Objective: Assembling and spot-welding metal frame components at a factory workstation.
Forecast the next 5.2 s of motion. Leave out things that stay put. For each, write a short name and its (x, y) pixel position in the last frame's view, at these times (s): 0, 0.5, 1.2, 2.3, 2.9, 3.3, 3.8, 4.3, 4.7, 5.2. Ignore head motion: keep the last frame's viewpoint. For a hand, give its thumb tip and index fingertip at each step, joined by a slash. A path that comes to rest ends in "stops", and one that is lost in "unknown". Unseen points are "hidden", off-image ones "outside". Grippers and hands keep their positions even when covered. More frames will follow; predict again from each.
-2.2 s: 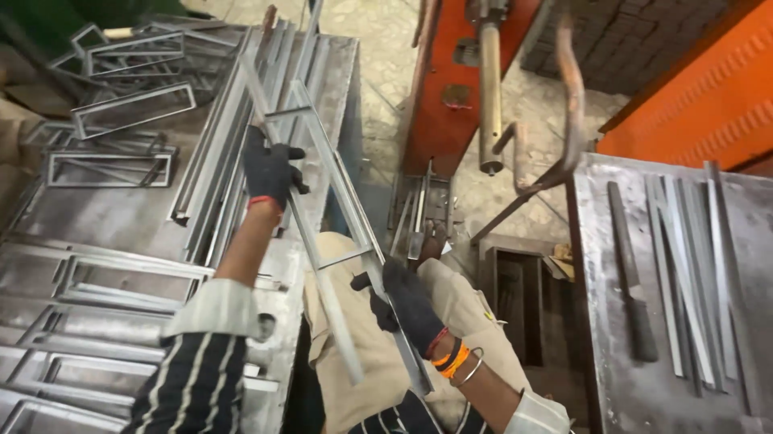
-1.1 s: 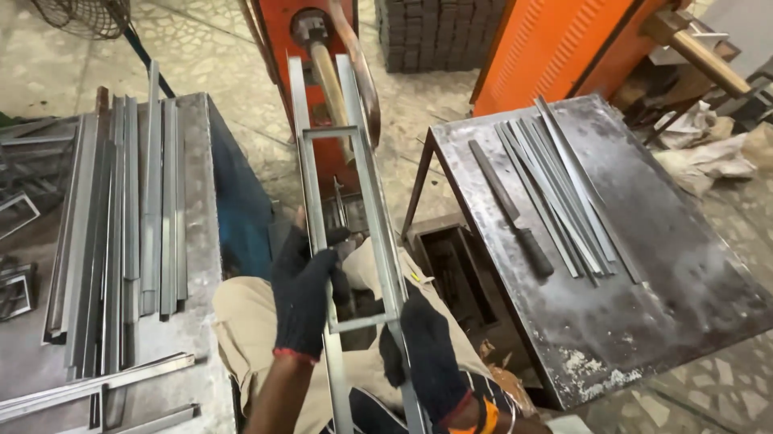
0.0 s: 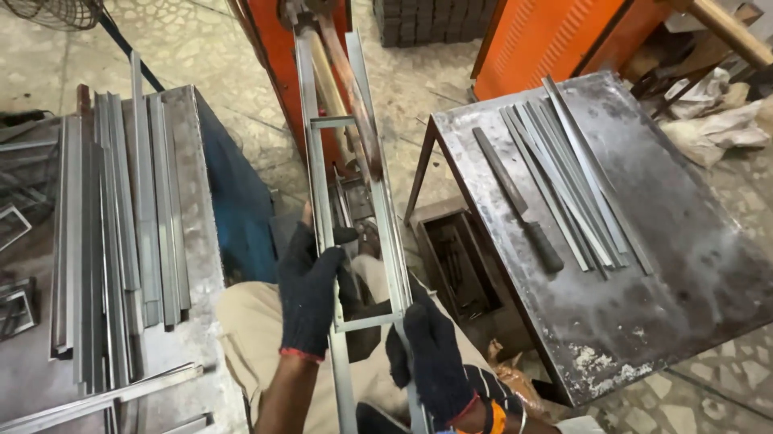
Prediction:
flat metal jig plate with rod: (393, 229) (374, 175) (374, 95) (387, 159) (312, 206) (264, 236) (264, 405) (215, 280) (296, 257) (294, 262)
ladder-shaped metal frame: (351, 223) (317, 156) (320, 92) (334, 181) (320, 334) (121, 361) outside outside outside hidden
metal angle strip: hidden hidden hidden hidden hidden hidden hidden hidden (140, 214) (163, 228)
left hand: (334, 251)/(309, 202) (313, 178)/(325, 165) (318, 114)/(327, 104) (322, 175)/(326, 161) (313, 280)/(322, 253) (213, 272)/(215, 256) outside outside (179, 294)/(169, 297) (201, 337)/(175, 316)
right hand: (412, 303)/(390, 290) (387, 229)/(374, 208) (388, 158)/(379, 178) (391, 233)/(386, 215) (357, 357)/(353, 324) (292, 284)/(275, 269) (286, 414)/(309, 411) (239, 311)/(224, 302) (309, 285)/(303, 267) (309, 291)/(304, 277)

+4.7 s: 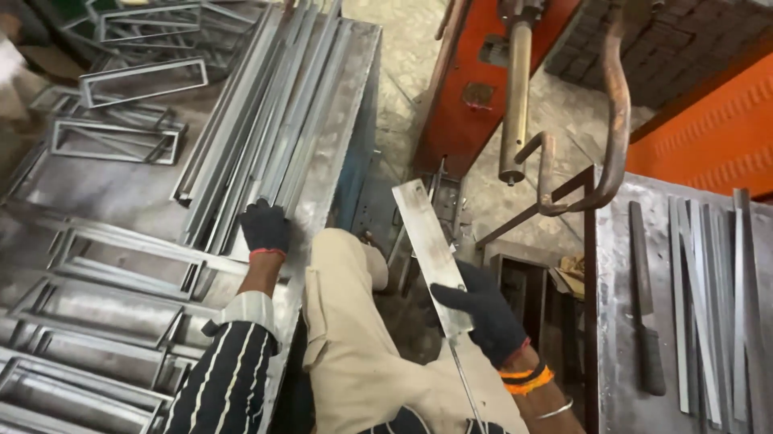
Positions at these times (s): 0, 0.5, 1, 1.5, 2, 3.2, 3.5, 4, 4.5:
flat metal jig plate with rod: (431, 256) (423, 257) (399, 212) (423, 160) (322, 256) (352, 241) (356, 235) (422, 215) (559, 266)
metal angle strip: (294, 139) (313, 162) (364, 141) (403, 158) (317, 268) (355, 265) (353, 252) (418, 248) (536, 294)
rectangular metal frame with rail: hidden hidden hidden hidden (113, 292) (117, 242) (280, 215) (405, 236) (542, 272)
left hand: (286, 221)/(278, 219) (296, 271)/(282, 241) (379, 204)/(384, 203) (404, 275)/(405, 263) (291, 220)/(314, 232) (146, 208)/(152, 205) (242, 145)/(208, 112) (362, 147)/(357, 123) (482, 277)/(478, 214)
right hand: (435, 289)/(428, 266) (428, 292)/(422, 274) (398, 234)/(413, 240) (414, 191)/(431, 178) (355, 293)/(344, 279) (398, 277)/(367, 315) (390, 290)/(359, 313) (446, 294)/(425, 297) (543, 369)/(498, 396)

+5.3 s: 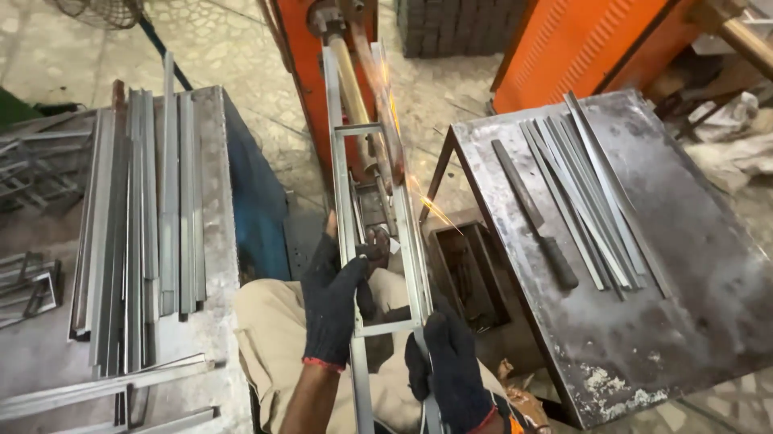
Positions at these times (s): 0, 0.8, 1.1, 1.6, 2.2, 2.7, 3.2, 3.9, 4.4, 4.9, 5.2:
flat metal jig plate with rod: (413, 235) (390, 125) (389, 111) (402, 205) (360, 203) (328, 201) (295, 359) (259, 359) (260, 283) (318, 265) (318, 268)
metal angle strip: (407, 247) (387, 160) (384, 141) (396, 238) (396, 281) (324, 233) (122, 336) outside hidden hidden hidden
rectangular metal frame with rail: (376, 229) (347, 120) (353, 103) (367, 234) (378, 324) (260, 269) outside outside outside hidden hidden
left hand: (360, 257)/(333, 211) (338, 143)/(340, 133) (342, 128)/(337, 118) (349, 228)/(352, 215) (343, 303)/(339, 265) (284, 230)/(271, 200) (94, 360)/(78, 365) outside (187, 345)/(182, 348) (195, 296)/(186, 296) (186, 294)/(174, 287)
right hand: (435, 314)/(418, 296) (400, 189)/(391, 188) (401, 174)/(392, 169) (414, 279)/(408, 259) (391, 382)/(387, 343) (327, 248)/(328, 245) (325, 369)/(325, 379) (281, 369)/(282, 372) (275, 309)/(265, 291) (323, 287)/(318, 276) (323, 292)/(317, 267)

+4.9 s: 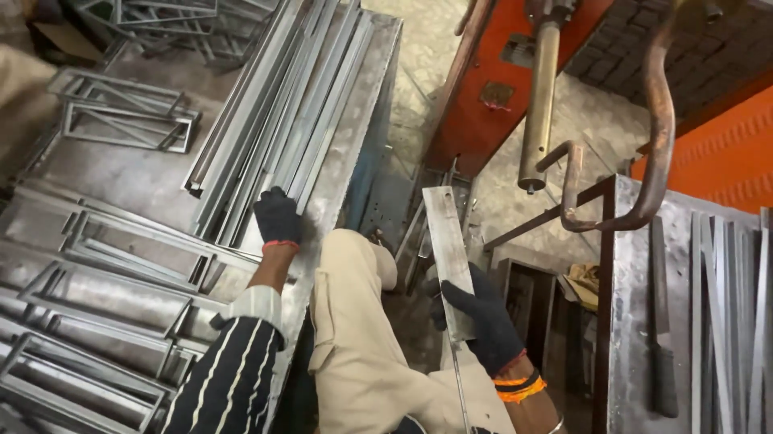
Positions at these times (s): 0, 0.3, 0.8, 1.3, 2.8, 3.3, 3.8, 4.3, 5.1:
flat metal jig plate with rod: (449, 259) (444, 261) (439, 259) (464, 163) (394, 264) (406, 252) (411, 233) (456, 227) (603, 285)
metal angle strip: (312, 121) (322, 118) (357, 168) (444, 156) (395, 289) (408, 280) (404, 252) (447, 251) (575, 319)
rectangular metal frame with rail: hidden hidden hidden hidden (135, 262) (140, 266) (296, 181) (418, 222) (558, 263)
left hand: (295, 215)/(289, 210) (291, 209)/(284, 198) (369, 206)/(372, 211) (432, 260)/(427, 238) (190, 249)/(197, 243) (178, 259)/(188, 255) (280, 130)/(273, 91) (399, 164)/(401, 132) (525, 274)/(523, 215)
right hand: (447, 284)/(439, 268) (442, 287)/(439, 258) (440, 280)/(436, 256) (450, 202)/(462, 195) (436, 298)/(403, 340) (446, 311)/(437, 296) (436, 299)/(424, 304) (466, 301)/(450, 315) (589, 378)/(537, 407)

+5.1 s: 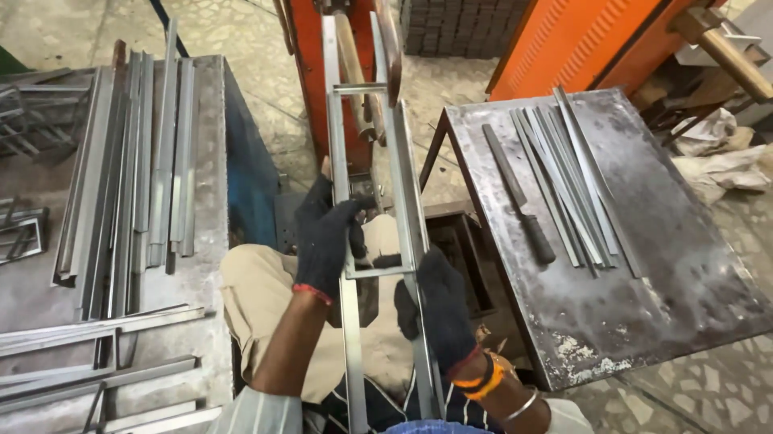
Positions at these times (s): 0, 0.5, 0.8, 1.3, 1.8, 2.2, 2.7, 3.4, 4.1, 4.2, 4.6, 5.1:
flat metal jig plate with rod: (408, 181) (407, 182) (407, 183) (408, 151) (398, 96) hidden hidden (275, 207) (254, 306) (251, 300) (261, 278) (273, 224)
metal angle strip: (403, 217) (401, 201) (401, 199) (400, 166) (393, 124) (395, 166) (386, 215) (259, 197) outside outside outside hidden
rectangular metal frame with rail: (370, 181) (372, 148) (375, 131) (377, 80) (373, 42) (377, 96) (374, 156) (155, 210) outside outside outside outside
left hand: (352, 202)/(333, 158) (356, 198)/(347, 162) (354, 199)/(338, 162) (357, 146)/(365, 149) (349, 105)/(351, 110) (349, 157)/(351, 160) (329, 221)/(335, 207) (223, 210)/(223, 205) outside outside outside (174, 274)/(168, 272)
right hand: (430, 254)/(410, 299) (423, 253)/(414, 291) (425, 255)/(404, 240) (412, 208)/(400, 206) (401, 155)/(394, 160) (402, 226)/(392, 222) (369, 301)/(365, 286) (294, 259)/(301, 257) (270, 305)/(285, 326) (267, 302)/(280, 323) (280, 282)/(288, 301) (278, 242)/(269, 223)

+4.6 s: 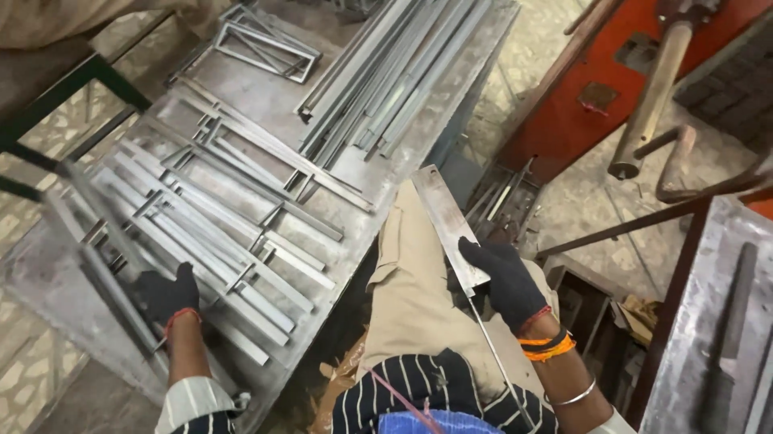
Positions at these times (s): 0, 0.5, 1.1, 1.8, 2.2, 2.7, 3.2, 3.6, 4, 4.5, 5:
flat metal jig plate with rod: (451, 229) (492, 194) (493, 228) (508, 228) (502, 185) (582, 122) (542, 194) (526, 195) (486, 205) (468, 223) (489, 209)
rectangular metal frame with rail: (121, 283) (122, 265) hidden hidden hidden hidden hidden hidden hidden hidden hidden
metal angle strip: hidden (396, 84) (393, 71) (416, 124) (492, 103) (557, 111) (525, 192) (506, 206) (480, 224) (465, 247) (486, 233)
rectangular metal frame with rail: hidden hidden hidden hidden hidden hidden hidden hidden (246, 166) (231, 174) (271, 132)
left hand: (188, 263)/(139, 274) (361, 166)/(358, 162) (354, 152)/(348, 153) (402, 150)/(414, 156) (476, 168)/(479, 172) (490, 242)/(493, 223) (550, 146)/(552, 155) (515, 145)/(523, 164) (397, 173)/(395, 176) (254, 189)/(266, 183) (279, 117)/(283, 110)
right hand: (465, 245)/(453, 263) (489, 212)/(486, 190) (493, 242)/(492, 224) (506, 241)/(502, 223) (492, 200)/(500, 198) (560, 145)/(581, 138) (538, 224)/(553, 210) (543, 249)/(503, 246) (517, 241)/(486, 247) (493, 256)/(464, 270) (525, 244)/(490, 256)

